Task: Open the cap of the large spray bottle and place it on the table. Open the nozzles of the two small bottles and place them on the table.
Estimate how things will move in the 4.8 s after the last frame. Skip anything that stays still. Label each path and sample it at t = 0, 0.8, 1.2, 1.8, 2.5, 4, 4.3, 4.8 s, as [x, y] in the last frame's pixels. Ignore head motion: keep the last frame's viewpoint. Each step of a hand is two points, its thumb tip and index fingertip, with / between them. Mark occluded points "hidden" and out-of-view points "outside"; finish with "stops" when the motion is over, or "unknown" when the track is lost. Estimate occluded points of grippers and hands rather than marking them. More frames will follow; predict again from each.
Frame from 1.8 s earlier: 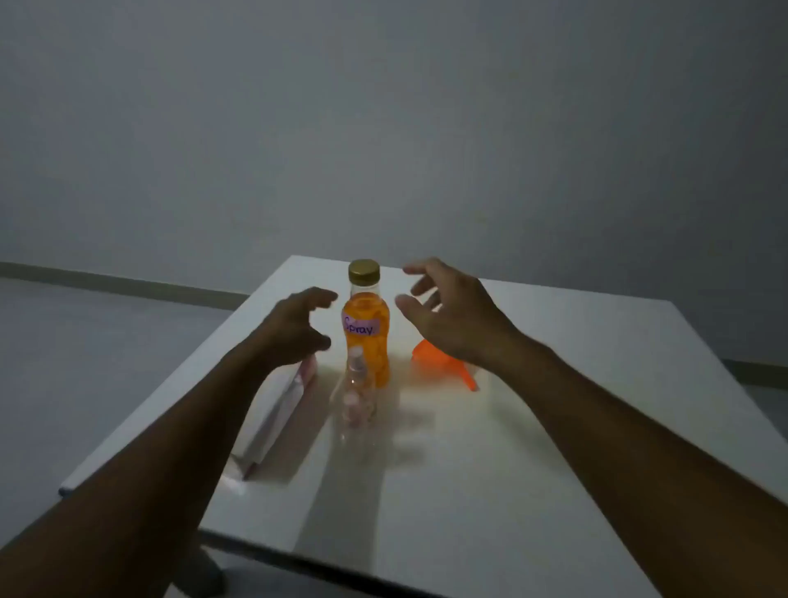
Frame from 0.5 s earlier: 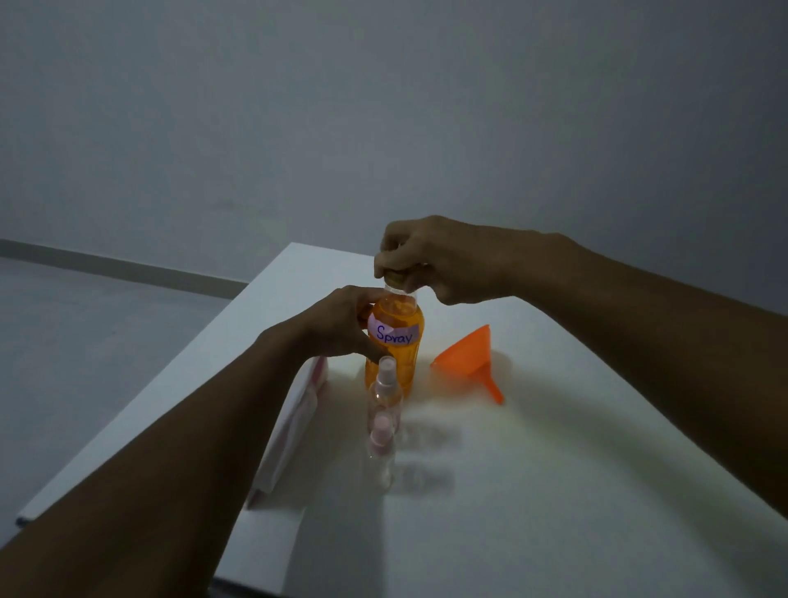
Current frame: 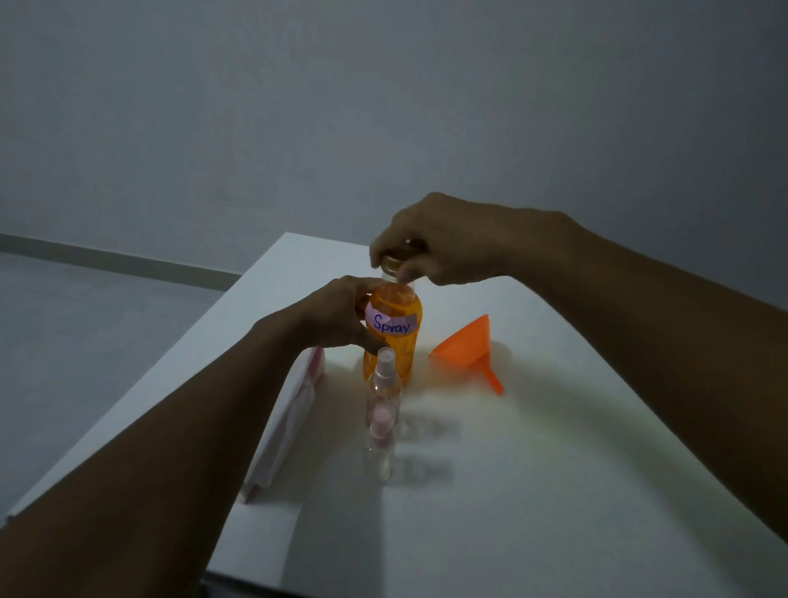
gold bottle cap: [395, 255] [450, 282] [456, 407] stops
small clear bottle with red print: [384, 392] [384, 392] [384, 392] [403, 342] [570, 453] [579, 469] [639, 469] outside
pale pink spray nozzle with tube: [385, 363] [385, 363] [385, 363] [409, 297] [651, 438] [758, 488] outside outside
left hand: [395, 346]/[404, 302] [393, 352]/[402, 311] [351, 396]/[362, 362] [423, 360]/[399, 320] [620, 467]/[607, 436] [619, 493]/[591, 444] [666, 503]/[639, 454] outside
right hand: [404, 271]/[392, 269] [437, 305]/[440, 272] [454, 421]/[462, 417] [515, 435]/[509, 414] [641, 453]/[633, 439] [736, 498]/[729, 468] outside outside

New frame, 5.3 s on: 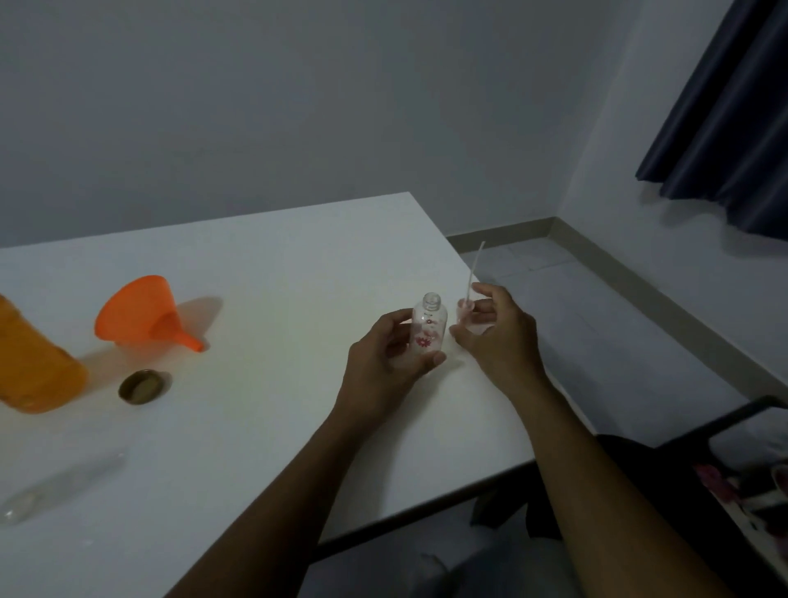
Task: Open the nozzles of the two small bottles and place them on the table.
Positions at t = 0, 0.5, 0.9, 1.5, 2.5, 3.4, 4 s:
small plain clear bottle: outside outside outside [207, 423] [234, 417] [243, 422] [253, 385]
pink spray nozzle with tube: outside outside outside [273, 389] [277, 394] [310, 397] [338, 322]
left hand: [441, 359]/[415, 314] [223, 440]/[235, 400] [25, 494]/outside [224, 437]/[216, 390] [245, 430]/[249, 390] [261, 428]/[265, 392] [264, 399]/[254, 377]
right hand: [454, 324]/[479, 286] [393, 387]/[368, 383] [260, 453]/[253, 398] [214, 410]/[240, 377] [268, 389]/[265, 386] [298, 406]/[289, 387] [336, 319]/[338, 311]

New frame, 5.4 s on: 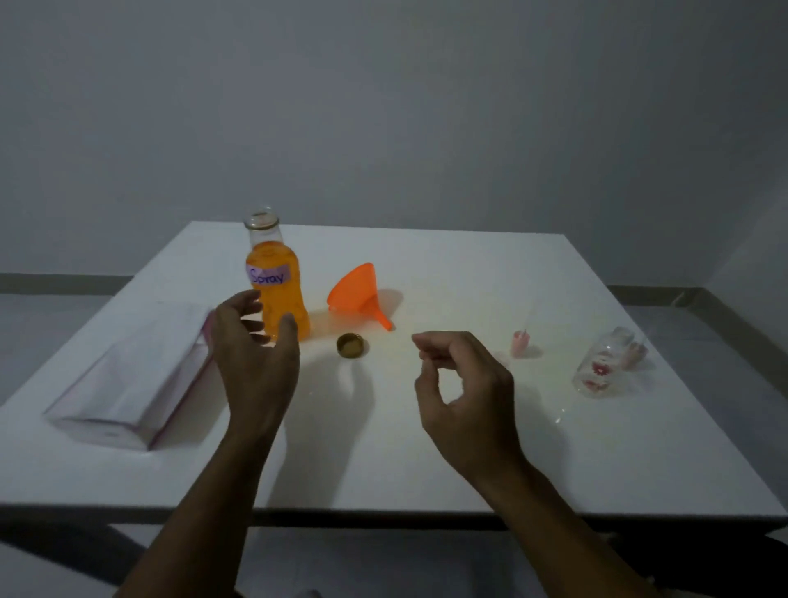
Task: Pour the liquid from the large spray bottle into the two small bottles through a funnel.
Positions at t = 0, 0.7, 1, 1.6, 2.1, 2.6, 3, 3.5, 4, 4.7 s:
large bottle labeled Spray: [276, 277] [270, 279] [278, 278] [373, 324] [397, 337] [394, 330] [390, 292] [400, 275] stops
orange funnel: [358, 293] [353, 287] [367, 263] [520, 287] [525, 299] [513, 307] [503, 309] stops
left hand: [292, 312]/[254, 290] [289, 286]/[250, 266] [299, 290]/[263, 264] [393, 350]/[363, 305] [414, 365]/[383, 316] [407, 360]/[382, 306] [392, 330]/[390, 255] [382, 316]/[407, 237] [378, 313]/[411, 234] [380, 311]/[419, 234]
right hand: [416, 358]/[412, 334] [316, 288]/[367, 256] [345, 253]/[398, 225] [524, 302]/[546, 258] [533, 315]/[559, 263] [512, 331]/[544, 275] [502, 342]/[531, 275] [508, 338]/[533, 276] stops

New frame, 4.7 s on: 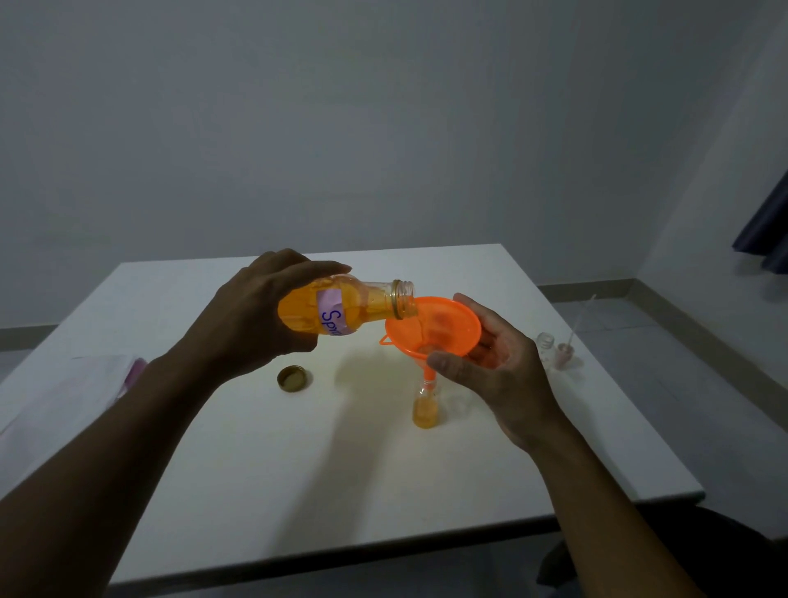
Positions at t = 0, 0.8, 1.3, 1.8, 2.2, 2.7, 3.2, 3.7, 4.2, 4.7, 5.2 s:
large bottle labeled Spray: [332, 306] [328, 309] [329, 309] [332, 308] [332, 308] [334, 316] [340, 309] [430, 291] [461, 282] [478, 271] [478, 268]
orange funnel: [432, 332] [432, 331] [434, 331] [435, 330] [436, 325] [436, 322] [467, 299] [593, 274] [581, 287] [571, 295] [569, 295]
left hand: [312, 345]/[340, 267] [306, 346]/[333, 268] [308, 345]/[335, 268] [311, 345]/[339, 267] [324, 350]/[337, 270] [339, 355]/[333, 279] [346, 346]/[337, 270] [434, 326]/[429, 251] [461, 318]/[461, 246] [453, 305]/[485, 234] [450, 298]/[487, 229]
right hand: [436, 361]/[455, 298] [435, 363]/[455, 296] [434, 361]/[456, 294] [434, 358]/[457, 293] [440, 351]/[461, 288] [441, 337]/[462, 282] [475, 316]/[488, 275] [602, 283]/[612, 256] [579, 297]/[603, 265] [565, 315]/[593, 272] [564, 315]/[591, 272]

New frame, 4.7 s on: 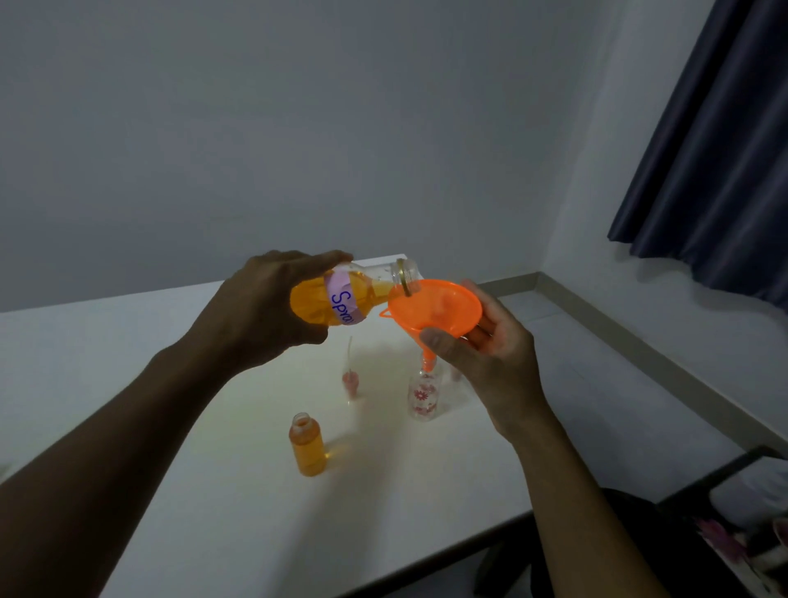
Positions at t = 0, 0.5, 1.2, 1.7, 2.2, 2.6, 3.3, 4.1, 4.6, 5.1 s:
left hand: [322, 335]/[344, 255] [318, 328]/[346, 249] [318, 325]/[348, 248] [316, 323]/[346, 244] [318, 321]/[350, 246] [319, 321]/[350, 246] [316, 319]/[349, 244] [314, 318]/[350, 244] [314, 320]/[349, 245] [317, 326]/[343, 248]

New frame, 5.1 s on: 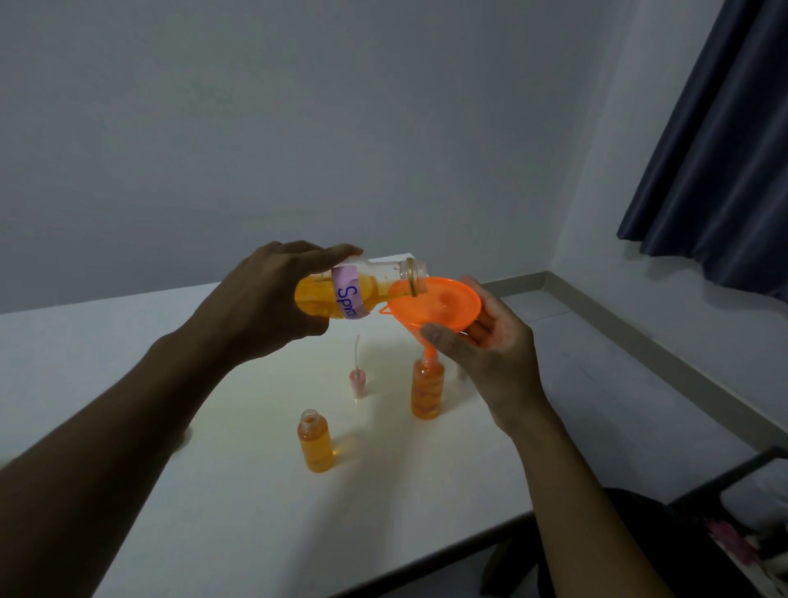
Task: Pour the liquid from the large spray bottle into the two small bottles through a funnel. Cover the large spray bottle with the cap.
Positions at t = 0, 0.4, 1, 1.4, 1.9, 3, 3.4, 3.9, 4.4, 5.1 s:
large bottle labeled Spray: [348, 290] [344, 293] [313, 294] [268, 301] [71, 326] [62, 377] [63, 376] [71, 373] stops
gold bottle cap: [182, 438] [182, 438] [182, 438] [182, 438] [182, 438] [182, 438] [161, 364] [37, 296] [52, 301] [43, 298]
orange funnel: [435, 308] [428, 305] [415, 302] [410, 274] [112, 321] [0, 394] stops
left hand: [325, 324]/[351, 247] [332, 334]/[343, 254] [311, 336]/[312, 256] [284, 335]/[275, 260] [104, 346]/[37, 295] [89, 417]/[49, 387] [91, 415]/[61, 384] [94, 412]/[70, 383] stops
right hand: [431, 328]/[457, 279] [423, 326]/[459, 272] [416, 320]/[455, 269] [417, 302]/[474, 244] [153, 324]/[235, 262] [128, 397]/[146, 368] [101, 372]/[104, 341] outside [28, 319]/outside outside/[44, 298]

